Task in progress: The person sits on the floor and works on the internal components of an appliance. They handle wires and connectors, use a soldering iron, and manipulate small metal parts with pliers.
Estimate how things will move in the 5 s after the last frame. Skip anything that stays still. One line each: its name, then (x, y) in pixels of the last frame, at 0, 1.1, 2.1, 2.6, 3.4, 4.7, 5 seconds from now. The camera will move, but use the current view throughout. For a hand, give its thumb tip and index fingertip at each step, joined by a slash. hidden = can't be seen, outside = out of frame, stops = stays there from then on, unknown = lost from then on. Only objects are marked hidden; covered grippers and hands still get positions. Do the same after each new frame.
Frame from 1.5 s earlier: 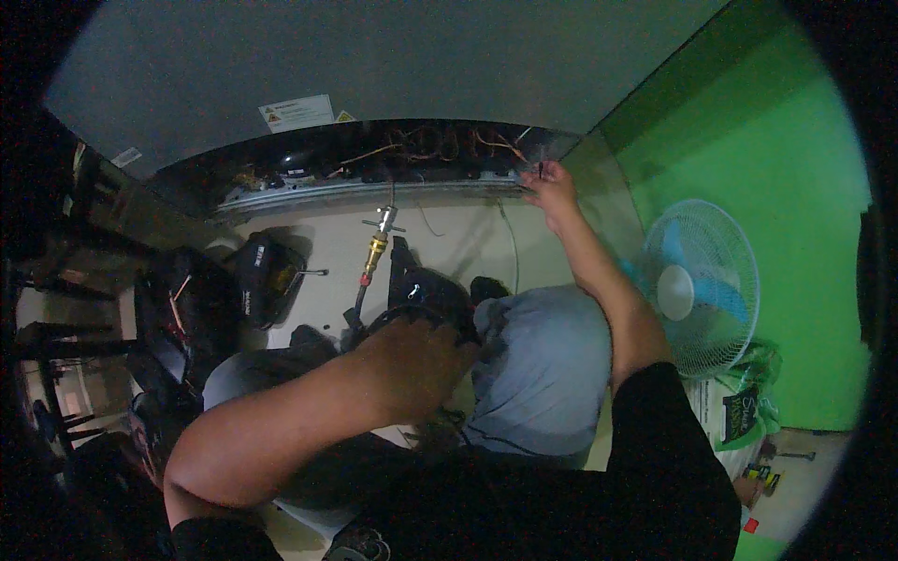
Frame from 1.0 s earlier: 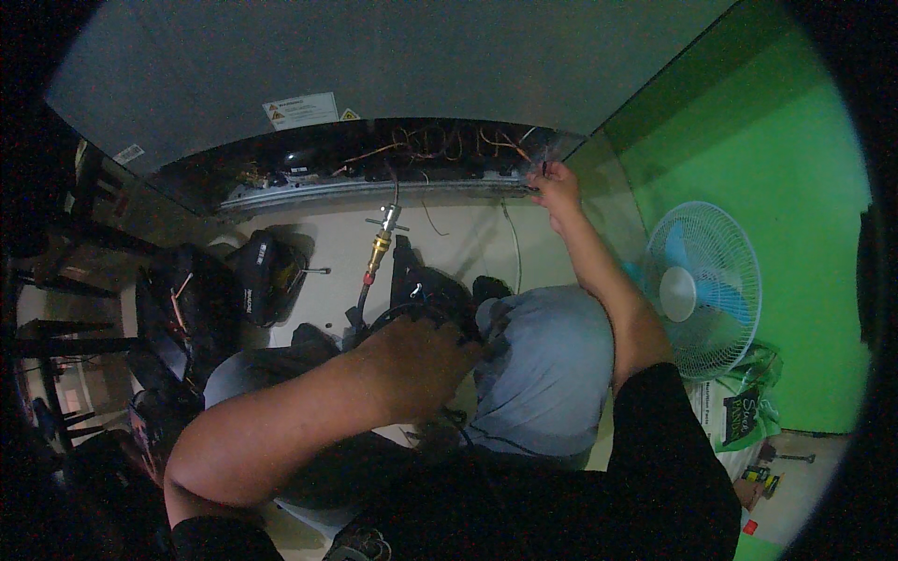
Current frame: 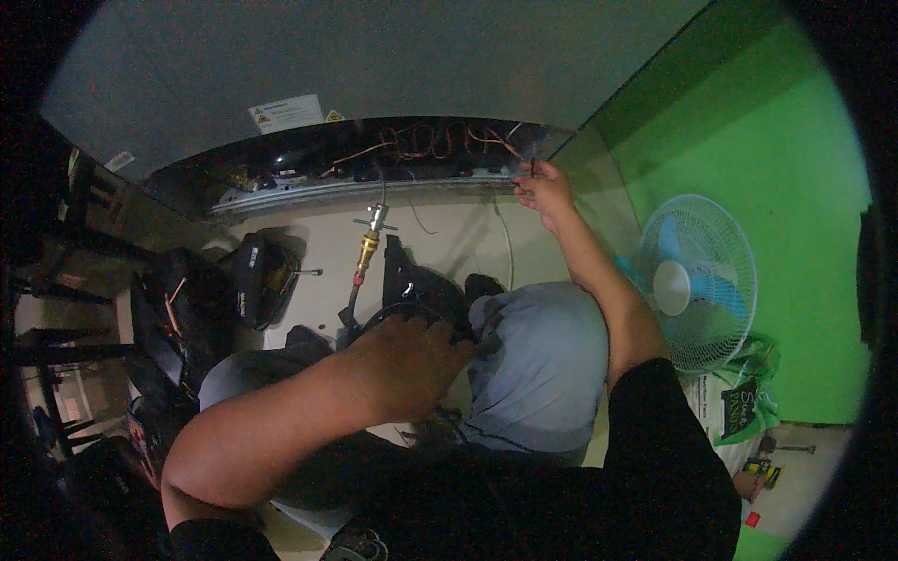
left hand: (432, 387)/(454, 352) (438, 383)/(460, 348) (427, 395)/(456, 351) (432, 380)/(435, 370) (423, 378)/(415, 366) (420, 384)/(447, 360) (419, 387)/(434, 355)
right hand: (520, 179)/(521, 168) (507, 183)/(506, 182) (503, 204)/(502, 204) (530, 183)/(513, 182) (534, 173)/(519, 178) (598, 222)/(603, 223) (524, 187)/(525, 195)

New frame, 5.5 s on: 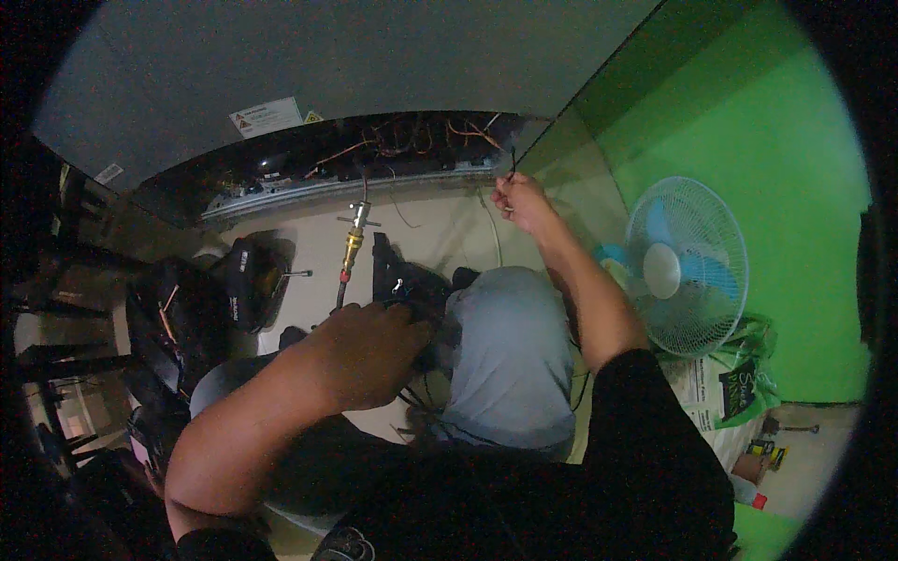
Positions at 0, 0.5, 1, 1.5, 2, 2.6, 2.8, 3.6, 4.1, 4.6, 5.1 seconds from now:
left hand: (397, 367)/(416, 336) (405, 365)/(415, 333) (393, 367)/(406, 336) (394, 393)/(412, 363) (364, 341)/(370, 301) (370, 332)/(376, 306) (381, 295)/(378, 277) (408, 208)/(416, 217) (411, 215)/(418, 217) (403, 217)/(410, 219) (396, 221)/(401, 223)
right hand: (496, 180)/(501, 185) (495, 186)/(496, 189) (570, 131)/(577, 156) (492, 188)/(471, 166) (465, 249)/(450, 246) (450, 226)/(438, 218) (445, 240)/(435, 234) (464, 239)/(454, 230) (460, 242)/(452, 234) (447, 260)/(440, 251) (454, 267)/(454, 256)

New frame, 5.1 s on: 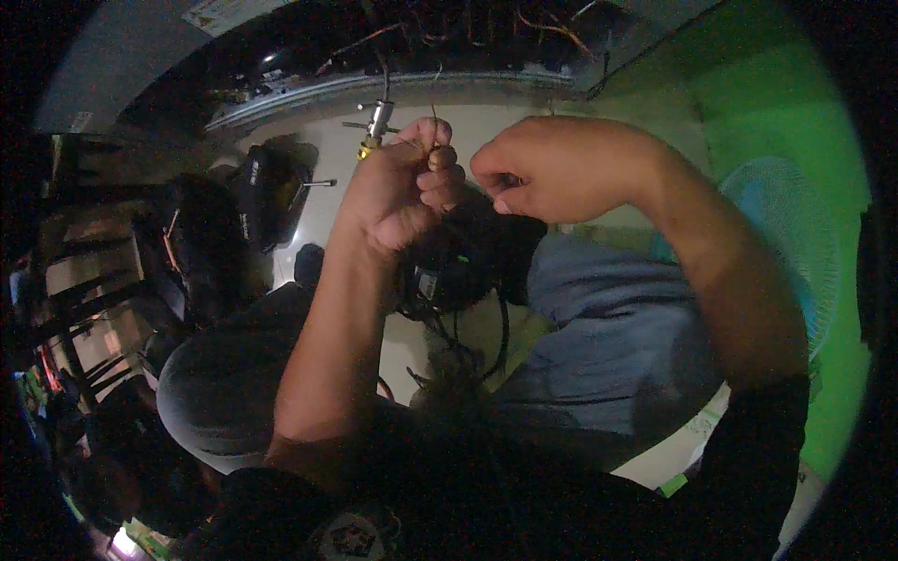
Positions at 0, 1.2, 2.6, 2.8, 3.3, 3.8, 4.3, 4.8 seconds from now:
thin copper capillary tube: (435, 126) (441, 114) (445, 111) (460, 110) (451, 112) (487, 138) (481, 135) (466, 138)
left hand: (429, 132)/(437, 135) (437, 131)/(448, 133) (480, 154)/(465, 144) (480, 153)/(470, 143) (501, 146)/(485, 139) (383, 269)/(374, 263) (450, 350)/(444, 342) (447, 353)/(440, 344)
right hand: (508, 209)/(511, 192) (499, 239)/(446, 189) (551, 199)/(538, 171) (541, 182)/(522, 146) (540, 170)/(530, 150) (539, 167)/(527, 152) (534, 160)/(527, 146) (518, 175)/(507, 158)

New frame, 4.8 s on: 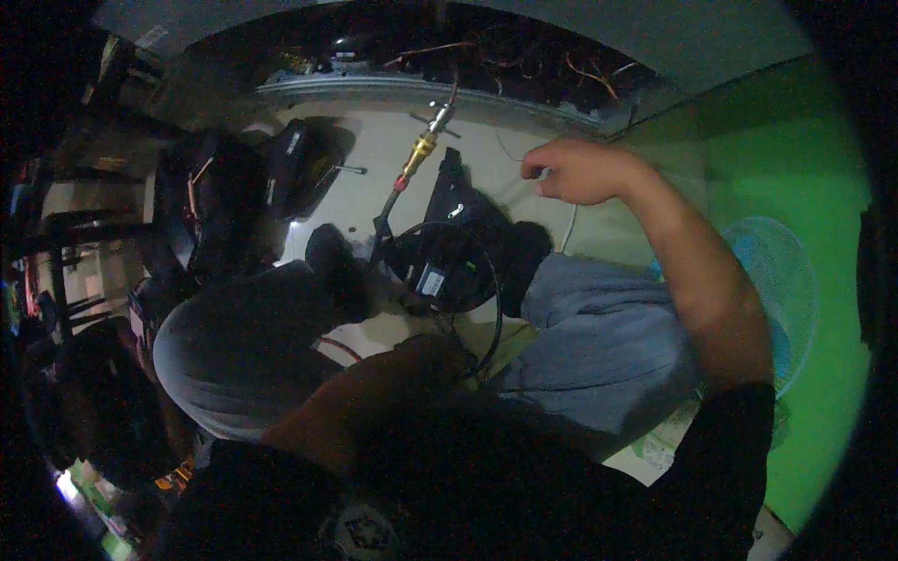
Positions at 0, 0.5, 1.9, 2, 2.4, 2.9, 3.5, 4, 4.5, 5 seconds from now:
left hand: (440, 348)/(434, 340) (438, 348)/(433, 339) (441, 345)/(438, 333) (436, 342)/(433, 329) (367, 325)/(375, 299) (396, 343)/(411, 293) (389, 336)/(403, 283) (389, 330)/(404, 278) (564, 215)/(558, 163) (585, 178)/(561, 147)
right hand: (541, 192)/(533, 177) (540, 189)/(532, 174) (536, 194)/(533, 181) (537, 193)/(534, 182) (544, 187)/(538, 177) (538, 187)/(539, 179) (538, 197)/(543, 188) (542, 184)/(547, 175) (590, 137)/(601, 126) (601, 145)/(611, 142)

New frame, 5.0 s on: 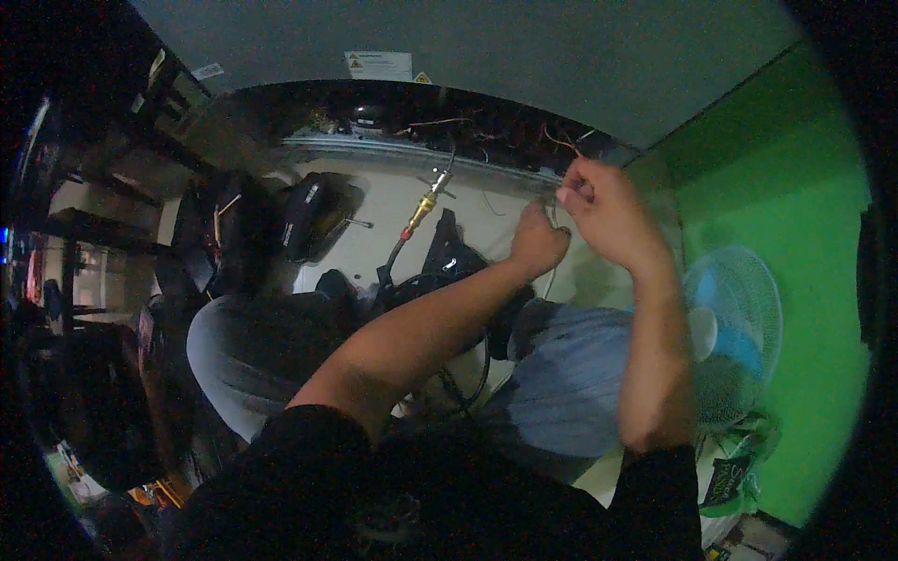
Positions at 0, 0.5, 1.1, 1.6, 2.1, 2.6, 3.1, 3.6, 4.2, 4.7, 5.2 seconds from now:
silver metal cylinder with blue hose: hidden hidden hidden (227, 384) (227, 384) (266, 345) (206, 380) (214, 454) (392, 339) (402, 344) (379, 364)
left hand: (560, 230)/(540, 205) (544, 249)/(528, 218) (483, 297)/(478, 269) (502, 358)/(505, 327) (210, 323)/(205, 315) (278, 350)/(266, 356) (223, 377)/(217, 377) (236, 458)/(218, 416) (386, 334)/(381, 316) (398, 349)/(398, 325) (387, 396)/(394, 375)
right hand: (562, 199)/(571, 196) (567, 200)/(576, 198) (539, 193)/(535, 187) (543, 205)/(536, 199) (554, 219)/(551, 217) (569, 238)/(563, 233) (522, 263)/(519, 247) (341, 433)/(325, 401) (407, 317)/(425, 324) (412, 336)/(425, 327) (389, 365)/(400, 349)

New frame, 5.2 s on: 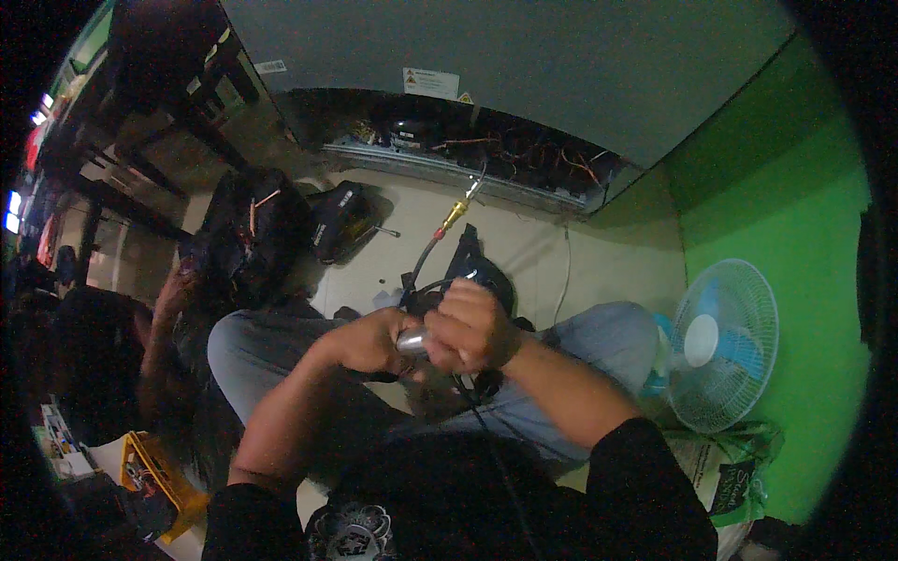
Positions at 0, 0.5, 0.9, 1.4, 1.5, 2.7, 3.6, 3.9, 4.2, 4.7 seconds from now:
silver metal cylinder with blue hose: (413, 341) (399, 321) (413, 296) (388, 262) (384, 255) (391, 240) (395, 248) (467, 221) (485, 218) (487, 218)
left hand: (415, 376)/(423, 356) (411, 347)/(413, 327) (413, 322)/(401, 300) (404, 288)/(386, 284) (406, 282)/(388, 278) (397, 271)/(379, 249) (403, 271)/(386, 257) (460, 247)/(454, 225) (472, 236)/(476, 221) (473, 231)/(474, 222)
right hand: (427, 335)/(437, 321) (418, 327)/(412, 300) (419, 298)/(420, 276) (436, 317)/(436, 319) (428, 357)/(429, 355) (448, 232)/(436, 229) (433, 230)/(438, 234) (432, 235)/(443, 234) (443, 240)/(451, 239) (450, 239)/(457, 237)

